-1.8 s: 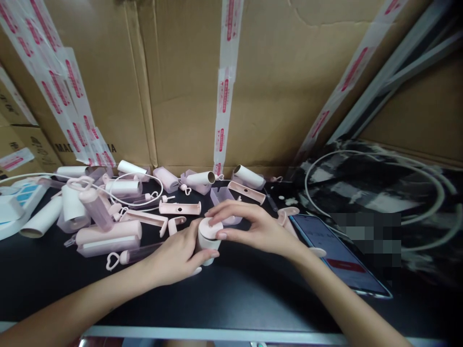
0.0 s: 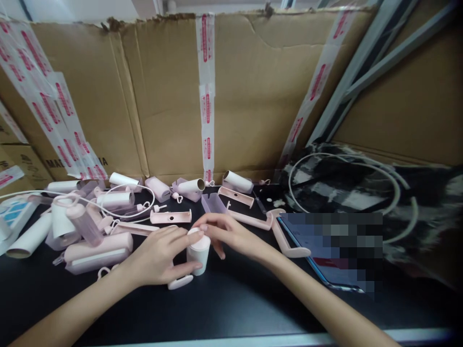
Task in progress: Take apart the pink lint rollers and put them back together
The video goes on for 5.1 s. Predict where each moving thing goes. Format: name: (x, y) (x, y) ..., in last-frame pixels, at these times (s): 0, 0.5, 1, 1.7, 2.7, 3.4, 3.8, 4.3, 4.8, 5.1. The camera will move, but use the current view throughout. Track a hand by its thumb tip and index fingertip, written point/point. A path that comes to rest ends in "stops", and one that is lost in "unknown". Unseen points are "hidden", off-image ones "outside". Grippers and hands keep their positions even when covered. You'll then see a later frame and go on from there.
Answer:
white lint roll: (198, 254) (194, 241) (192, 236) (199, 255) (199, 253) (198, 255) (199, 258) (198, 259) stops
round pink end cap: (198, 238) (186, 212) hidden hidden hidden hidden hidden hidden hidden hidden
round pink end cap: hidden hidden hidden (220, 223) (203, 229) (194, 239) (195, 242) (197, 243) (195, 241) (195, 240)
left hand: (195, 262)/(202, 234) (193, 243)/(188, 213) (177, 227)/(188, 216) (201, 262)/(202, 234) (202, 260)/(200, 232) (202, 261)/(201, 233) (200, 260)/(199, 237) (202, 260)/(201, 236) (202, 259)/(201, 233) (200, 262)/(197, 225)
right hand: (201, 226)/(195, 230) (215, 220)/(203, 209) (201, 254)/(195, 229) (220, 212)/(215, 206) (210, 237)/(214, 227) (199, 253)/(197, 242) (201, 258)/(199, 245) (202, 258)/(202, 253) (205, 256)/(198, 249) (199, 260)/(190, 222)

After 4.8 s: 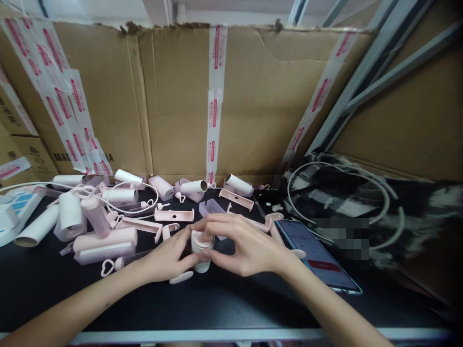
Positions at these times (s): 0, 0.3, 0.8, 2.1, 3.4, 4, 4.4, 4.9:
white lint roll: (202, 254) (200, 252) (197, 255) (193, 257) (216, 257) (211, 260) (195, 222) (194, 244)
round pink end cap: (203, 237) (201, 236) (203, 242) (193, 241) hidden hidden hidden hidden
pink roller frame with purple handle: (167, 246) (167, 246) (167, 246) (167, 246) (205, 277) (204, 278) (196, 239) (203, 257)
right hand: (211, 251)/(205, 245) (205, 255)/(197, 219) (202, 257)/(196, 232) (196, 278)/(187, 232) (203, 239)/(205, 245) (200, 236)/(197, 248) (215, 207)/(202, 222) (206, 220)/(206, 238)

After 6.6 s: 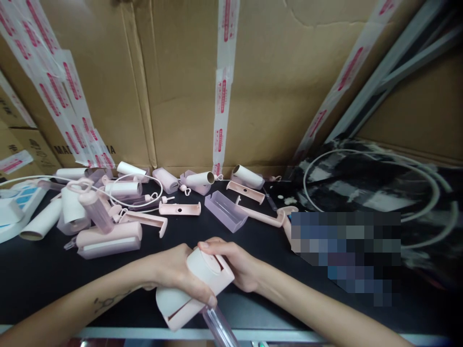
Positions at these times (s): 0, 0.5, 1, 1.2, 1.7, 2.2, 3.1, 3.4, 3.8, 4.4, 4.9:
white lint roll: (185, 282) (186, 284) (190, 288) (189, 292) (188, 300) (184, 312) (184, 275) (186, 278) (175, 260) (220, 193) (241, 261)
pink roller frame with purple handle: (199, 302) (201, 303) (206, 305) (208, 309) (211, 306) (229, 311) (202, 285) (205, 281) (194, 260) (233, 188) (239, 245)
translucent purple roller cover: (226, 211) (226, 211) (226, 211) (226, 211) (226, 211) (226, 211) (226, 211) (226, 211) (226, 211) (226, 211) (225, 229)
left hand: (215, 308)/(214, 287) (213, 302)/(215, 281) (216, 306)/(219, 272) (214, 265)/(221, 268) (211, 256)/(232, 295) (215, 312)/(218, 313) (207, 260)/(222, 262) (209, 261)/(223, 260) (184, 223)/(203, 231) (188, 220)/(204, 219) (214, 278)/(199, 217)
right hand: (199, 244)/(203, 260) (198, 243)/(202, 257) (199, 243)/(205, 261) (200, 239)/(214, 262) (198, 252)/(211, 265) (205, 288)/(225, 289) (217, 216)/(206, 229) (206, 226)/(202, 237) (206, 237)/(200, 224) (244, 188)/(238, 185) (242, 226)/(236, 229)

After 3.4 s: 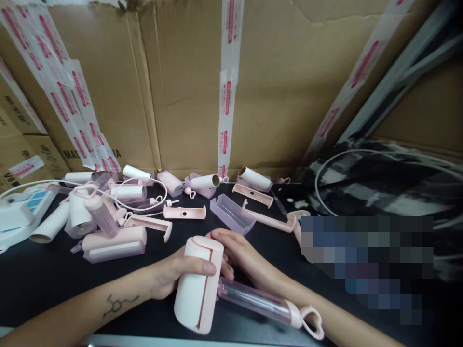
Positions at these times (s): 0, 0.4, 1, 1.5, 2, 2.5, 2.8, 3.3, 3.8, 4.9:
white lint roll: (192, 286) (180, 266) (226, 196) (250, 271) (248, 256) (246, 247) (250, 264) (239, 268) (233, 268) (95, 280)
pink roller frame with purple handle: (212, 290) (200, 267) (240, 192) (248, 254) (250, 235) (253, 228) (251, 244) (239, 252) (234, 252) (94, 264)
translucent purple roller cover: (232, 214) (232, 214) (232, 214) (232, 234) (230, 248) (228, 262) (227, 273) (234, 277) (232, 274) (97, 283)
left hand: (216, 270)/(230, 268) (189, 228)/(209, 236) (193, 224)/(210, 224) (221, 286)/(205, 221) (216, 275)/(216, 236) (213, 272)/(219, 239) (216, 283)/(214, 236) (214, 273)/(208, 238) (215, 274)/(207, 239) (80, 286)/(80, 258)
right hand: (212, 230)/(208, 242) (212, 243)/(206, 229) (252, 192)/(246, 188) (250, 232)/(244, 235) (254, 209)/(244, 216) (261, 199)/(250, 214) (259, 214)/(251, 220) (237, 235)/(238, 238) (231, 240)/(235, 245) (215, 265)/(210, 263)

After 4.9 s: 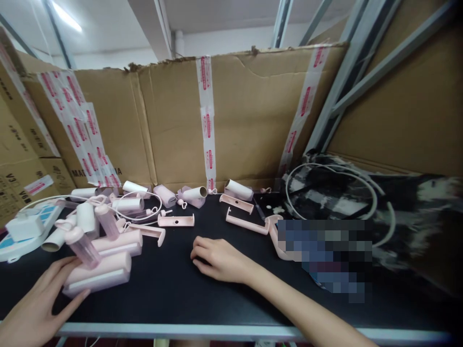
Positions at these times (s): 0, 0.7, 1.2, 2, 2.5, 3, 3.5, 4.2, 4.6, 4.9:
white lint roll: (97, 281) (104, 265) stops
pink roller frame with purple handle: (97, 266) (103, 253) stops
translucent purple roller cover: (98, 286) (106, 269) stops
white lint roll: (239, 190) (239, 190) (236, 188) (212, 228) (208, 223) stops
translucent purple roller cover: (236, 197) (235, 196) (234, 196) (209, 240) (210, 232) stops
pink roller frame: (247, 224) (247, 224) (247, 224) (246, 223) (245, 223) (241, 200) (222, 229) (222, 229) (220, 225) (235, 220)
purple handle with heart loop: hidden hidden hidden hidden hidden hidden hidden hidden (172, 198) (208, 193)
left hand: (85, 284)/(86, 260) (119, 285)/(123, 258) (197, 273)/(205, 265) (192, 253)/(186, 240) (194, 259)/(195, 255) (167, 216)/(172, 212) (177, 215)/(179, 211) (178, 211)/(178, 205) (175, 203)/(178, 200) (176, 198)/(184, 188)
right hand: (198, 260)/(194, 259) (236, 199)/(238, 196) (237, 188)/(239, 183) (218, 244)/(214, 222) (241, 224)/(244, 221) (238, 193)/(239, 197) (215, 216)/(218, 220) (214, 217)/(217, 222) (215, 216)/(214, 215) (229, 201)/(224, 208)

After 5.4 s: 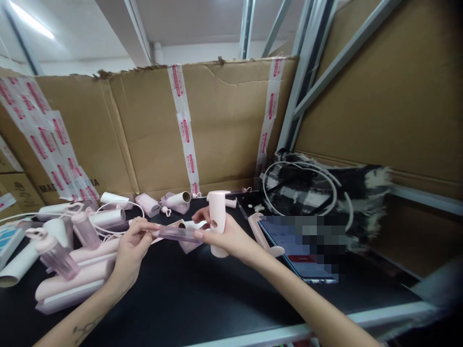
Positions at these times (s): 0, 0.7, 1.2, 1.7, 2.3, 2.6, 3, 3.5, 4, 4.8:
white lint roll: (192, 227) (192, 227) (192, 227) (192, 227) (194, 227) (201, 211) (190, 266) (205, 278) (196, 262) (188, 255)
pink roller frame: (218, 223) (191, 236) (179, 244) (174, 254) (160, 264) (161, 265) (151, 274) (143, 266) stops
purple handle with heart loop: (176, 233) (173, 256) (177, 260) (176, 267) (140, 302) (141, 302) (133, 284) (120, 290) hidden hidden
round pink end cap: hidden hidden hidden hidden hidden (201, 237) (201, 237) (203, 235) (193, 233) (184, 238)
left hand: (154, 230)/(159, 229) (174, 266)/(179, 253) (174, 266)/(177, 251) (177, 275)/(178, 265) (159, 278)/(147, 284) (158, 280)/(147, 286) (147, 279)/(143, 269) (210, 302)/(213, 268) (202, 267)/(201, 239) (193, 256)/(194, 231)
right hand: (194, 231)/(201, 225) (196, 228)/(184, 236) (187, 240)/(181, 245) (179, 249)/(176, 253) (192, 235)/(189, 220) (201, 210)/(198, 196) (189, 279)/(179, 236) (205, 233)/(198, 235) (194, 231)/(198, 226) (189, 254)/(175, 232)

